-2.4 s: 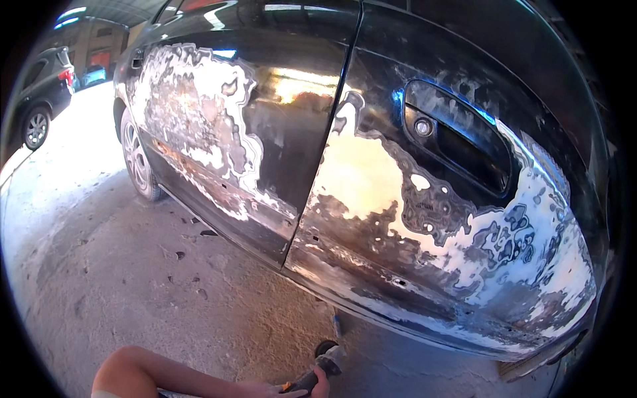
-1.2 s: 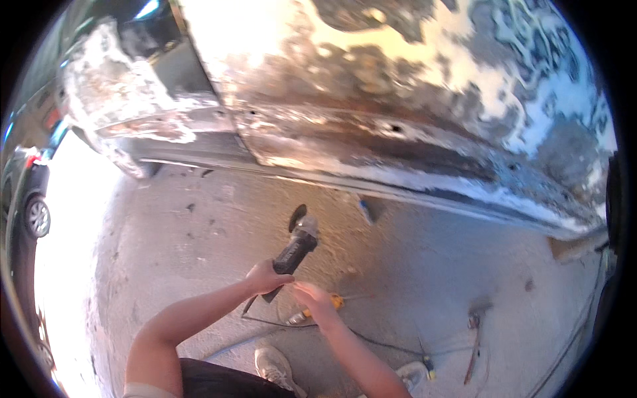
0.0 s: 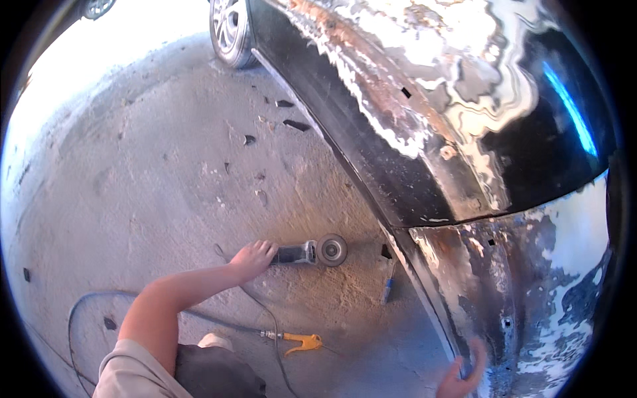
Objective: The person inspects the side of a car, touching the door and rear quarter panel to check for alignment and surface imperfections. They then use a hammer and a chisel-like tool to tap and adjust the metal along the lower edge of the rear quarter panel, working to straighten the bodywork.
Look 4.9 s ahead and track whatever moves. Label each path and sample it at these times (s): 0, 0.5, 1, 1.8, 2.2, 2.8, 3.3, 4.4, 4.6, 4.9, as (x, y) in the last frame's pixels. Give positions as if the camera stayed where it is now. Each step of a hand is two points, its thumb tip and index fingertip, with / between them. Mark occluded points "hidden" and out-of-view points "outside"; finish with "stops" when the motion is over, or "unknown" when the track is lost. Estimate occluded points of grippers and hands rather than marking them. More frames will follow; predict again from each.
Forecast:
left hand: (270, 266)/(274, 245) (389, 222)/(369, 165) (414, 165)/(359, 119) (450, 185)/(399, 118) (447, 276)/(456, 228) (454, 263)/(465, 225) (427, 263)/(432, 229) (406, 263)/(405, 220) (420, 273)/(422, 227) (423, 271)/(428, 229)

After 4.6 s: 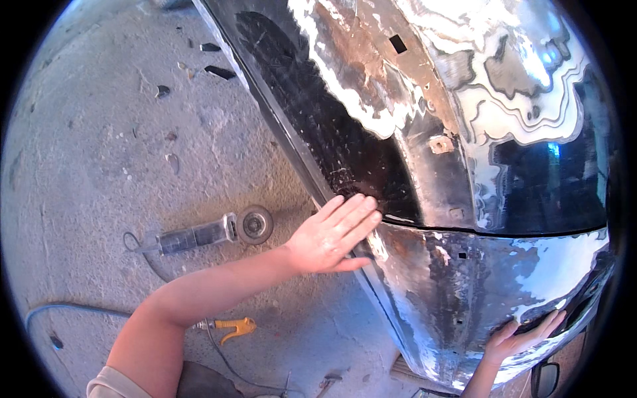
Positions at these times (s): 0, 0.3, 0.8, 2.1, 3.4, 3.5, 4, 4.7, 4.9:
left hand: (364, 265)/(371, 215) (368, 263)/(378, 218) (414, 235)/(418, 159) (428, 157)/(432, 134) (407, 167)/(443, 140) (411, 164)/(442, 141) (426, 153)/(440, 134) (402, 137)/(416, 128) (396, 133)/(398, 124)

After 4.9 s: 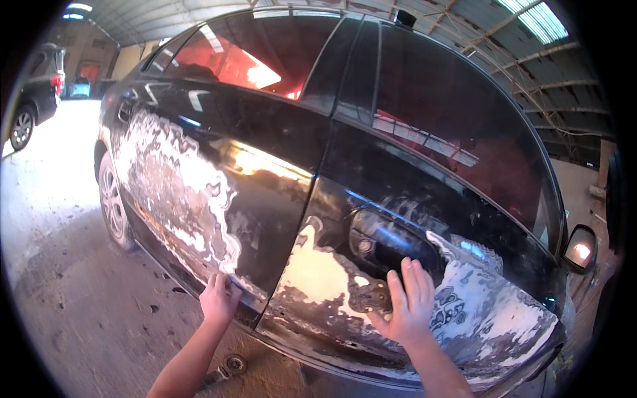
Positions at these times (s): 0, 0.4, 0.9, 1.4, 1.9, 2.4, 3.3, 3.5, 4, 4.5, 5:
left hand: (232, 287)/(226, 284) (219, 292)/(219, 298) (228, 317)/(223, 322) (186, 354)/(182, 353) outside outside unknown
right hand: (370, 309)/(392, 274) (474, 200)/(487, 169) (456, 105)/(462, 77) (452, 114)/(456, 87) (446, 102)/(452, 85) (393, 70)/(408, 62) (395, 84)/(413, 57) (392, 82)/(411, 59) (391, 76)/(408, 55) (400, 84)/(412, 67) (387, 76)/(409, 69)

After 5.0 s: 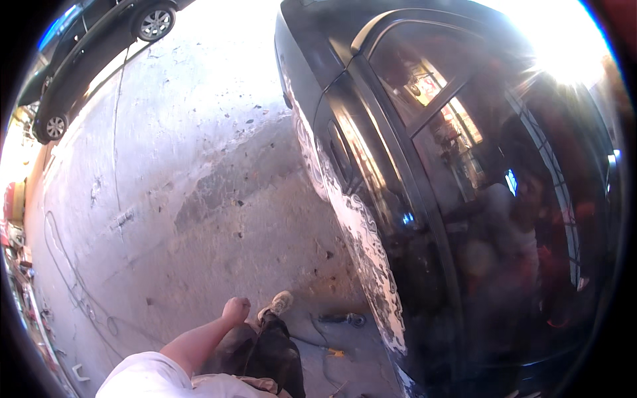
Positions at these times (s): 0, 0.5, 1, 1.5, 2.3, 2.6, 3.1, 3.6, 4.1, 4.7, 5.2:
left hand: (246, 307)/(249, 307) (260, 276)/(256, 277) (278, 207)/(280, 196) (352, 81)/(332, 58) (400, 37)/(394, 2) (387, 51)/(380, 13) (453, 42)/outside (391, 43)/(386, 10) (358, 53)/(356, 23) (342, 68)/(331, 42) (337, 87)/(329, 64)
right hand: (521, 388)/(538, 391) (499, 336)/(527, 334) (399, 195)/(419, 168) (395, 210)/(415, 192) (383, 197)/(397, 182) (383, 190)/(392, 169) (378, 185)/(387, 160) (380, 190)/(395, 172) (389, 215)/(409, 195) (390, 215)/(416, 210) (405, 237)/(430, 206)

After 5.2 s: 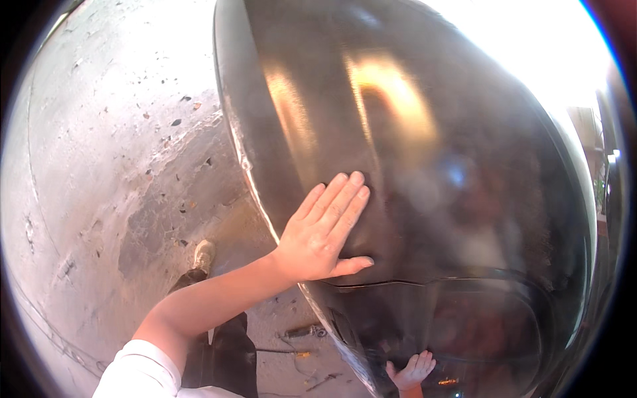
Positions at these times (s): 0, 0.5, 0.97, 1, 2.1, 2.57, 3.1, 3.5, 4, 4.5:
left hand: (367, 263)/(357, 188) (340, 282)/(333, 232) (332, 248)/(336, 219) (333, 248)/(337, 223) (328, 275)/(335, 236) (329, 299)/(342, 267) (330, 319)/(362, 290) (315, 309)/(343, 285) (321, 289)/(376, 260) (292, 287)/(323, 258)
right hand: (390, 363)/(418, 352) (394, 360)/(423, 350) (398, 362)/(430, 351) (398, 361)/(430, 351) (405, 366)/(439, 357) (402, 367)/(436, 360) (398, 370)/(431, 362) (394, 369)/(425, 361) (387, 365)/(413, 358) (390, 361)/(411, 351)

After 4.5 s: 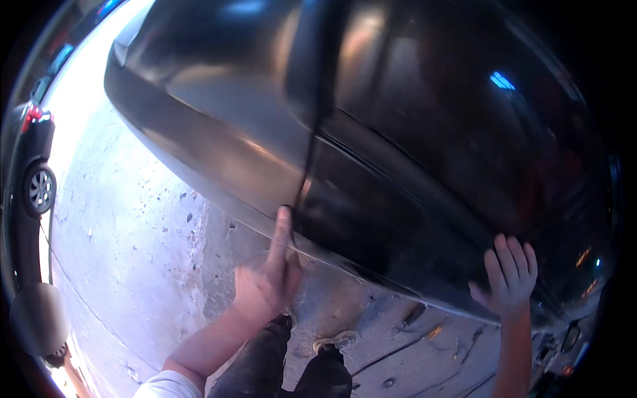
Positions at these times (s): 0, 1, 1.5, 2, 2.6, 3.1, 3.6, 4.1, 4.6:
left hand: (286, 263)/(277, 214) outside/(355, 390) (338, 390)/(336, 383) (347, 391)/(349, 376) (351, 390)/(366, 370) (481, 324)/(515, 309) (398, 278)/(441, 239) (274, 364)/(262, 346) (319, 383)/(311, 373)
right hand: (472, 280)/(486, 249) (343, 394)/(334, 384) (351, 387)/(341, 374) (351, 383)/(341, 370) (353, 381)/(343, 370) (329, 384)/(321, 379) (308, 384)/(303, 379) outside outside

